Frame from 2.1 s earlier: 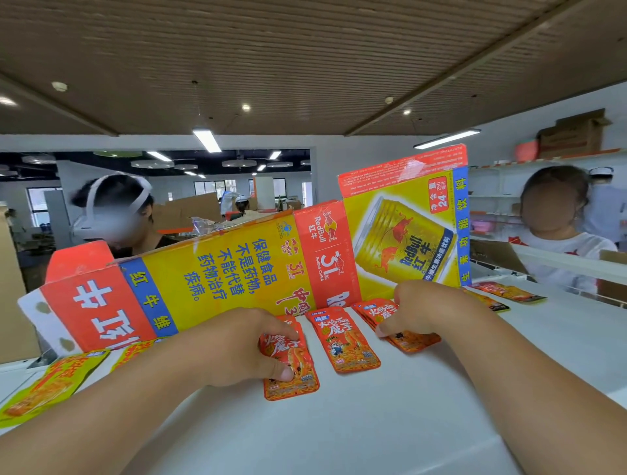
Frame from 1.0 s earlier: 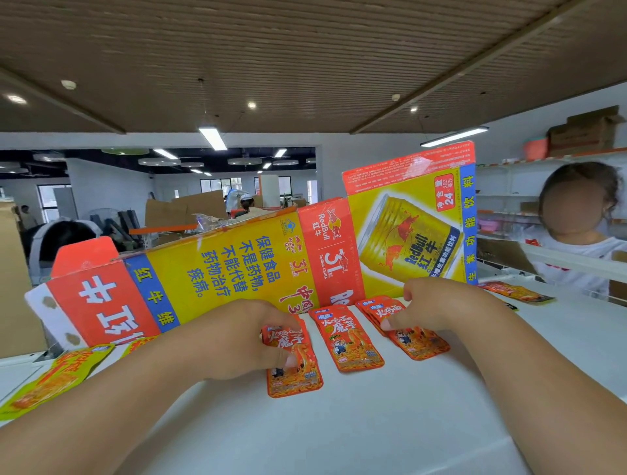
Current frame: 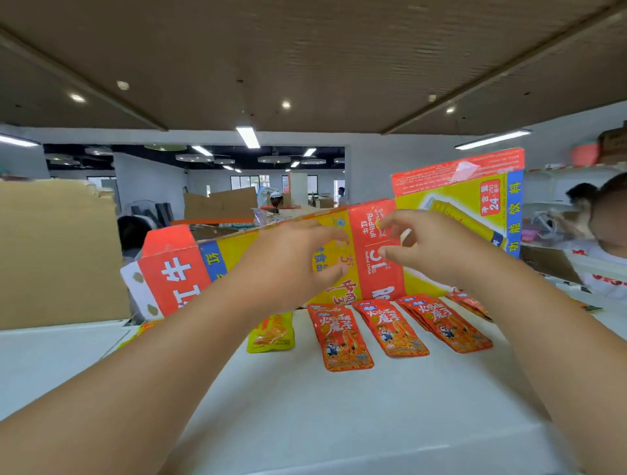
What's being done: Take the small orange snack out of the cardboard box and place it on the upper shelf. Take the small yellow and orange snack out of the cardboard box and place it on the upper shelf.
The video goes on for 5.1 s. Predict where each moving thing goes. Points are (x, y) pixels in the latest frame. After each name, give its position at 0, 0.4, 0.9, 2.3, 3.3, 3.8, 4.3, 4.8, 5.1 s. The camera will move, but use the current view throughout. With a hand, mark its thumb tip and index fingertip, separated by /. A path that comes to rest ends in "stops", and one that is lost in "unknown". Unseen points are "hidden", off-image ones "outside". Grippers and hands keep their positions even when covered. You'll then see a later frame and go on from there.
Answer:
small yellow snack packet: hidden hidden hidden outside outside outside outside outside (39, 304)
left hand: (348, 260)/(348, 228) (117, 207)/(129, 181) outside outside outside outside outside outside outside
right hand: (375, 246)/(376, 227) (185, 213)/(191, 194) outside outside outside outside outside outside (1, 297)/(35, 285)

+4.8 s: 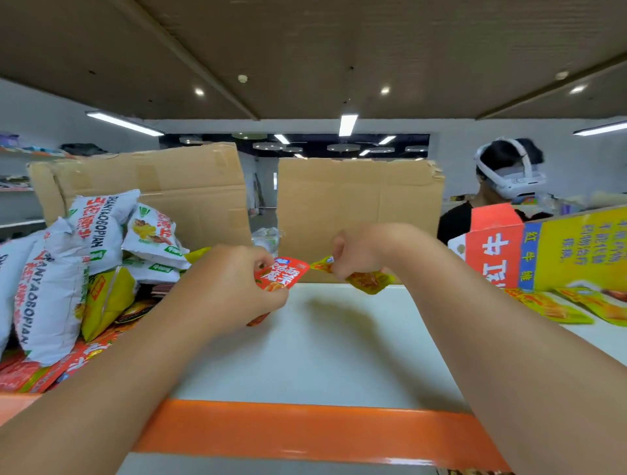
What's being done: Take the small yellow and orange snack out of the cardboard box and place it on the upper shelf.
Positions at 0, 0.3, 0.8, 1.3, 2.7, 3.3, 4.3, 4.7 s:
small orange snack packet: (277, 281) (404, 261) (611, 274) (597, 268) (469, 285) (470, 281) (490, 264) (525, 252)
small yellow snack packet: (361, 277) (512, 263) outside outside (503, 311) stops
left hand: (287, 290)/(276, 271) (410, 270)/(392, 253) (609, 276)/(573, 263) (594, 268)/(559, 255) (477, 277)/(452, 280) (480, 273)/(455, 275) (475, 264)/(486, 253) (501, 273)/(496, 254)
right hand: (339, 273)/(343, 266) (482, 254)/(480, 247) outside outside (477, 295)/(496, 295) (480, 296)/(502, 292) (474, 272)/(473, 260) (513, 257)/(511, 242)

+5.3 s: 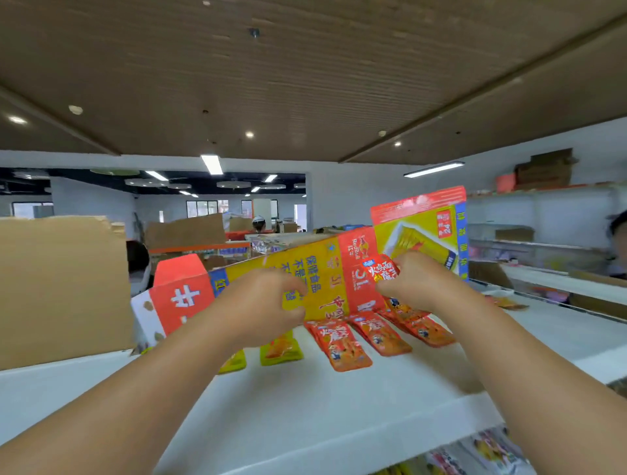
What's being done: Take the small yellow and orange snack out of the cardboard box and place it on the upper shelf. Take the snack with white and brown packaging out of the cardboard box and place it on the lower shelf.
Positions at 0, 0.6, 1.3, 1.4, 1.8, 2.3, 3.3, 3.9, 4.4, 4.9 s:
small orange snack packet: (388, 281) (427, 297) (379, 338) (376, 340) (373, 342) (373, 343) (384, 332) (384, 332) (384, 332) hidden
left hand: (303, 305)/(309, 287) (332, 309)/(335, 300) (313, 307)/(315, 301) (315, 308)/(316, 302) (317, 310)/(317, 303) (318, 311)/(317, 303) (325, 313)/(324, 305) (321, 303)/(319, 276) (120, 297)/(131, 269) outside
right hand: (374, 286)/(391, 288) (394, 300)/(405, 300) (331, 340)/(341, 334) (330, 346)/(343, 337) (329, 345)/(346, 339) (327, 347)/(349, 340) (350, 282)/(351, 279) (335, 285)/(329, 257) (185, 261)/(176, 240) outside

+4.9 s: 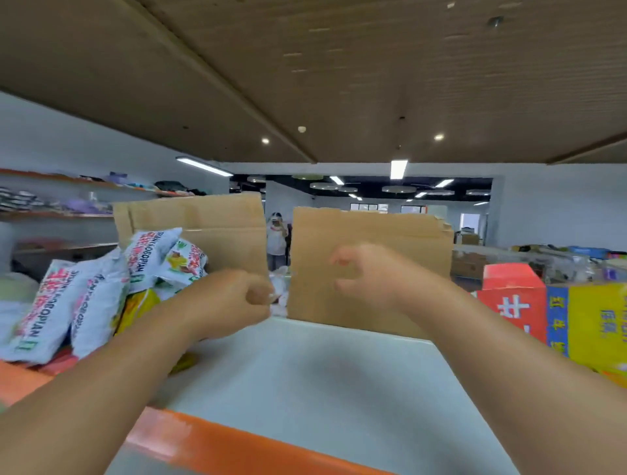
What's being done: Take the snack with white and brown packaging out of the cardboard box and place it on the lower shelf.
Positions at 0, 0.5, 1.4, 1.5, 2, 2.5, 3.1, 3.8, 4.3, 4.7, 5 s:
brown snack bag: (202, 316) (202, 316) (196, 316) (202, 316) (261, 346) (272, 346) (286, 337) (302, 358) (322, 361) stops
white snack bag: (183, 261) (183, 261) (183, 261) (183, 261) (183, 261) (207, 291) (218, 352) (229, 348) (242, 353) stops
left hand: (269, 309)/(270, 304) (214, 357)/(209, 351) (205, 340)/(201, 331) (204, 337)/(200, 332) (201, 331)/(194, 339) (208, 316)/(217, 285) (194, 336)/(214, 332) (256, 364)/(256, 316) (262, 349)/(253, 300) (257, 349)/(246, 329) (253, 367)/(252, 329)
right hand: (334, 280)/(328, 262) (229, 329)/(231, 327) (233, 327)/(219, 320) (238, 316)/(226, 316) (297, 276)/(300, 286) (251, 354)/(258, 315) (264, 338)/(272, 308) (270, 357)/(282, 315) (301, 335)/(313, 305) (289, 362)/(296, 320) (289, 370)/(296, 326)

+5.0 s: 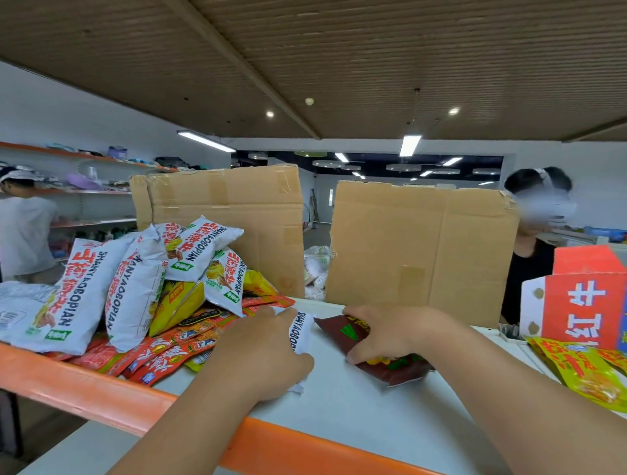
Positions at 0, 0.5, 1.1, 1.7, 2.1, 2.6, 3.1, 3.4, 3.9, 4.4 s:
brown snack bag: (376, 352) (393, 337) outside hidden hidden outside outside outside outside outside
white snack bag: (297, 340) (306, 333) (618, 370) hidden hidden outside outside outside outside hidden
left hand: (310, 357)/(300, 316) (300, 339)/(308, 312) (608, 377)/(605, 308) unknown
right hand: (347, 361)/(343, 311) (381, 346)/(365, 309) outside unknown

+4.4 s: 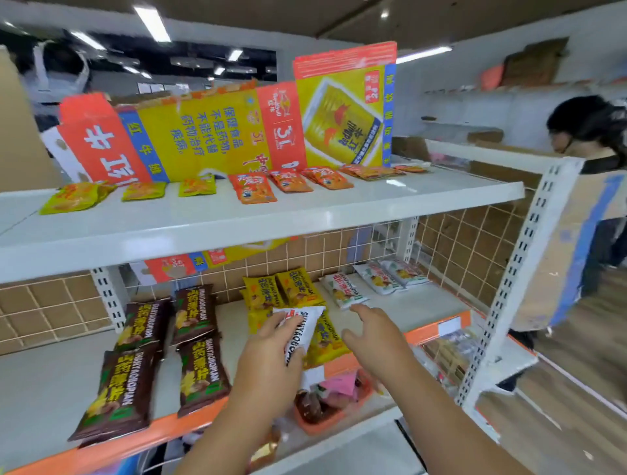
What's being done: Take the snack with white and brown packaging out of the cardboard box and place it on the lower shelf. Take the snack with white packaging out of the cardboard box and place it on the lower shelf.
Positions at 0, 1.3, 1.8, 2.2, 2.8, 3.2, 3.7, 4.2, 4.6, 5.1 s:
white snack bag: (298, 335) (372, 309) (374, 314) (373, 314) (376, 315) (378, 316) (378, 316) hidden hidden hidden
left hand: (299, 346)/(301, 313) (381, 309)/(372, 297) (394, 310)/(367, 298) (394, 319)/(367, 299) (396, 314)/(369, 296) (385, 311)/(356, 295) (243, 364)/(203, 345) outside unknown
right hand: (344, 330)/(350, 305) (408, 314)/(404, 301) (404, 317)/(395, 306) (405, 319)/(399, 306) (404, 319)/(397, 304) (386, 309)/(378, 291) (277, 343)/(264, 315) outside outside outside

